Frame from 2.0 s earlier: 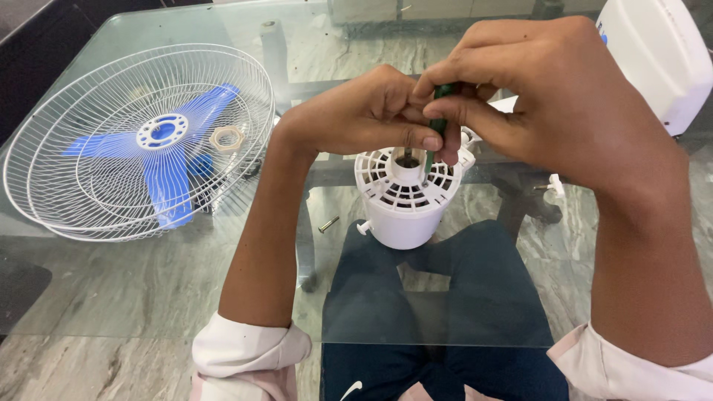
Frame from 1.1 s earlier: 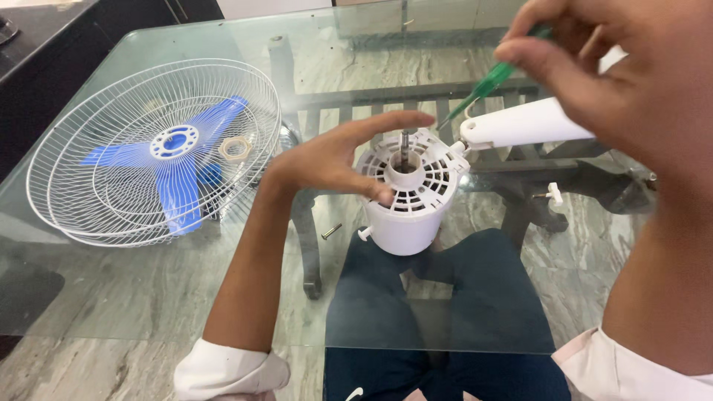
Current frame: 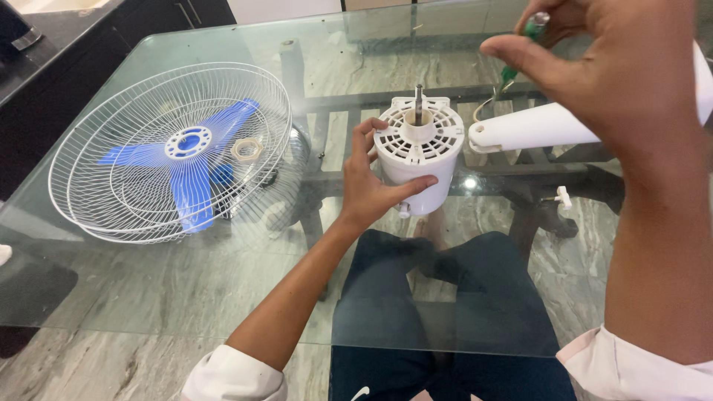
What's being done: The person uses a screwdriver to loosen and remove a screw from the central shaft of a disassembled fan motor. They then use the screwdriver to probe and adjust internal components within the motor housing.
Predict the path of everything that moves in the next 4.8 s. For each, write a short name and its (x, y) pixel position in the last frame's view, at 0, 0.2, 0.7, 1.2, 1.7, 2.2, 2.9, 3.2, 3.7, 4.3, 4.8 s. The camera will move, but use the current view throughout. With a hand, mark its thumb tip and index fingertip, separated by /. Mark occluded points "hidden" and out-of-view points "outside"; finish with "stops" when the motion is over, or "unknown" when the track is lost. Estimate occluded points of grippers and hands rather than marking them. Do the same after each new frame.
green-handled screwdriver: (521, 50) (500, 55) (449, 96) (447, 106) hidden hidden hidden hidden (502, 109) (462, 140) (465, 131)
white fan motor housing: (420, 156) (428, 154) (424, 156) (426, 165) (427, 166) (423, 176) (430, 175) (429, 173) (424, 162) (424, 167) (420, 165)
left hand: (434, 181)/(388, 121) (413, 171)/(379, 109) (339, 162)/(325, 142) (327, 154)/(323, 153) (342, 123)/(341, 114) (429, 152)/(447, 145) (424, 153)/(443, 153) (423, 147)/(442, 143) (364, 110)/(370, 103) (371, 122)/(389, 110) (370, 124)/(392, 107)
right hand: (507, 52)/(530, 29) (469, 68)/(491, 50) (405, 126)/(430, 95) (418, 163)/(410, 131) (485, 131)/(477, 130) (474, 145)/(465, 141) (479, 144)/(467, 141) (478, 142)/(468, 141) (461, 134)/(466, 116) (447, 160)/(445, 151) (442, 157)/(435, 141)

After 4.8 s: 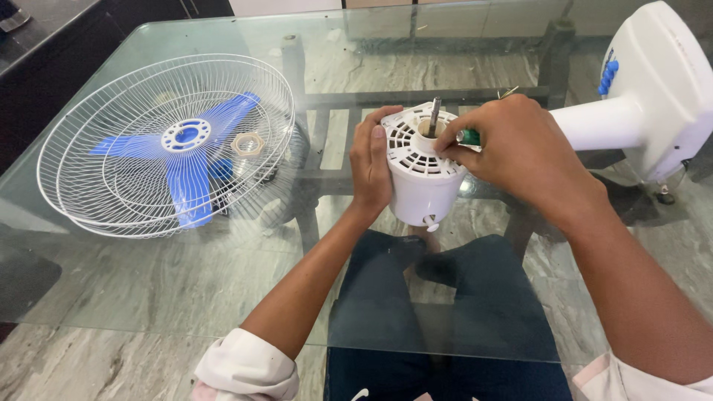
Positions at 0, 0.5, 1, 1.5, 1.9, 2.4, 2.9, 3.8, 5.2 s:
green-handled screwdriver: (470, 137) (488, 143) (492, 142) (498, 154) (487, 162) (489, 162) (515, 99) (463, 42) (456, 42)
white fan motor housing: (424, 169) (425, 170) (425, 170) (422, 168) (423, 170) (423, 170) (429, 169) (430, 146) (425, 135)
left hand: (376, 127)/(398, 111) (374, 127)/(398, 111) (375, 128)/(398, 112) (373, 127)/(396, 113) (373, 128)/(396, 113) (372, 128)/(395, 113) (376, 128)/(398, 113) (446, 168)/(408, 93) (426, 150)/(406, 111)
right hand: (447, 162)/(440, 146) (452, 161)/(438, 145) (448, 160)/(437, 150) (456, 158)/(444, 146) (459, 157)/(444, 150) (458, 156)/(443, 149) (524, 89)/(509, 75) (451, 40)/(460, 7) (446, 70)/(432, 9)

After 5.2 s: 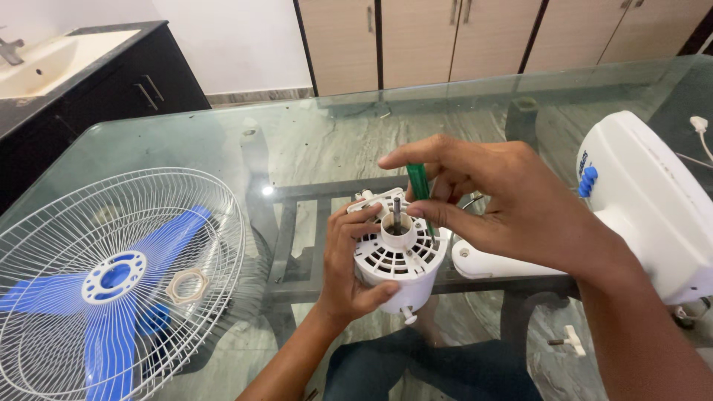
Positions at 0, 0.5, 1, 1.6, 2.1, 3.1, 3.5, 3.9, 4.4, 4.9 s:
green-handled screwdriver: (420, 189) (425, 190) (421, 206) (419, 209) (424, 200) (418, 204) (406, 200) (403, 202) (418, 196) (413, 198)
left hand: (403, 283)/(377, 230) (407, 207)/(407, 183) (394, 213)/(401, 201) (392, 210)/(400, 200) (393, 210)/(398, 198) (402, 241)/(405, 205) (417, 216)/(401, 175) (407, 224)/(402, 201) (421, 224)/(408, 200) (408, 223)/(412, 204)
right hand: (413, 218)/(389, 157) (420, 214)/(405, 174) (421, 229)/(402, 205) (420, 232)/(401, 208) (421, 228)/(411, 196) (394, 231)/(408, 200) (384, 221)/(385, 190) (410, 202)/(398, 175) (389, 212)/(432, 197) (407, 216)/(410, 184)

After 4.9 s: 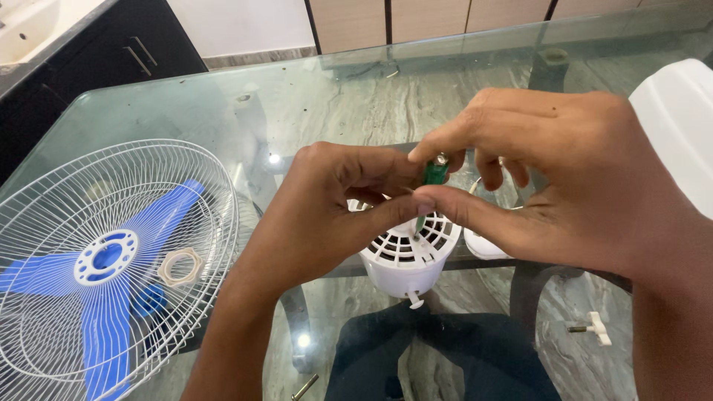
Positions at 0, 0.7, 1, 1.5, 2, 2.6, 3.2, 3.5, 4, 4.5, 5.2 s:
green-handled screwdriver: (432, 178) (434, 165) (425, 177) (426, 192) (418, 166) (422, 189) (432, 176) (434, 171) (434, 171) (436, 171) (427, 166)
left hand: (426, 208)/(430, 185) (441, 208)/(426, 175) (428, 212)/(417, 190) (431, 208)/(439, 184) (428, 200)/(418, 186) (421, 207)/(434, 188) (432, 209)/(430, 187) (433, 209)/(441, 187) (431, 213)/(442, 197) (436, 218)/(441, 193) (435, 209)/(438, 188)
right hand: (425, 201)/(429, 161) (415, 173)/(461, 161) (404, 203)/(427, 155) (410, 178)/(425, 152) (400, 187)/(417, 152) (419, 186)/(424, 158) (407, 183)/(455, 164) (416, 192)/(421, 162) (418, 185)/(457, 163) (410, 181)/(457, 169) (403, 179)/(446, 157)

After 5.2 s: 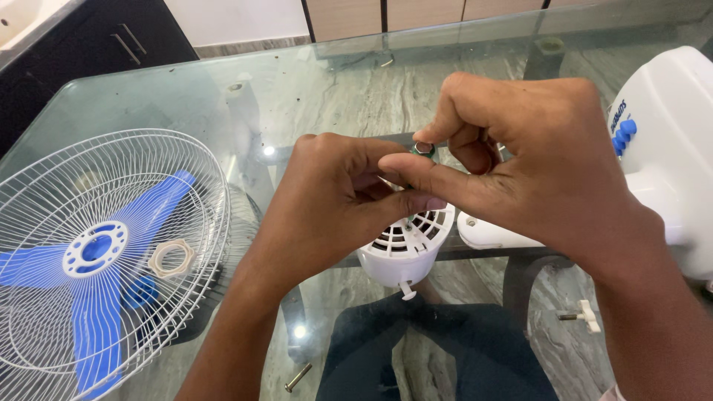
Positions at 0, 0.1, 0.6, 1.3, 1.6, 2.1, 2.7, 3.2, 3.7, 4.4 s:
green-handled screwdriver: (422, 154) (421, 153) (418, 154) (415, 168) (417, 168) (416, 169) (418, 173) (420, 177) stops
left hand: (431, 198)/(434, 176) (423, 200)/(424, 182) (417, 203)/(420, 189) (427, 198)/(429, 184) (429, 197)/(433, 180) (424, 195)/(431, 175) (427, 195)/(437, 171) (422, 197)/(437, 168) (430, 198)/(429, 163) (424, 199)/(423, 173)
right hand: (397, 167)/(442, 144) (398, 170)/(441, 145) (385, 165)/(447, 149) (429, 150)/(409, 128) (428, 145)/(415, 128) (442, 139)/(413, 133) (422, 155)/(425, 127) (425, 165)/(441, 133) (414, 164)/(420, 128) (399, 170)/(415, 135)

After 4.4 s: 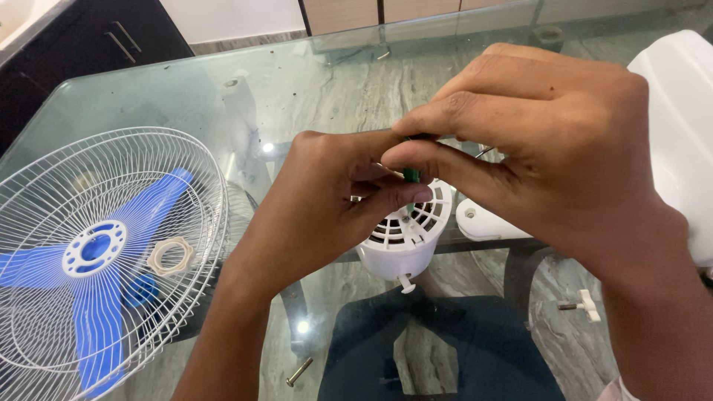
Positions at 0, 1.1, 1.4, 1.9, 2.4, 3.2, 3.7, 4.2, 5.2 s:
green-handled screwdriver: (411, 175) (412, 185) (412, 188) (411, 184) (409, 180) (415, 152) (407, 171) (409, 178) (407, 208)
left hand: (418, 193)/(417, 168) (422, 200)/(424, 168) (422, 202)/(425, 173) (417, 201)/(425, 164) (417, 198)/(418, 169) (411, 204)/(420, 192) (422, 198)/(421, 177) (428, 189)/(427, 169) (423, 191)/(427, 170)
right hand: (390, 164)/(406, 128) (397, 176)/(416, 140) (395, 178)/(415, 142) (393, 176)/(412, 141) (378, 168)/(412, 145) (385, 169)/(433, 150) (415, 167)/(389, 134) (412, 160)/(401, 142) (405, 164)/(407, 140)

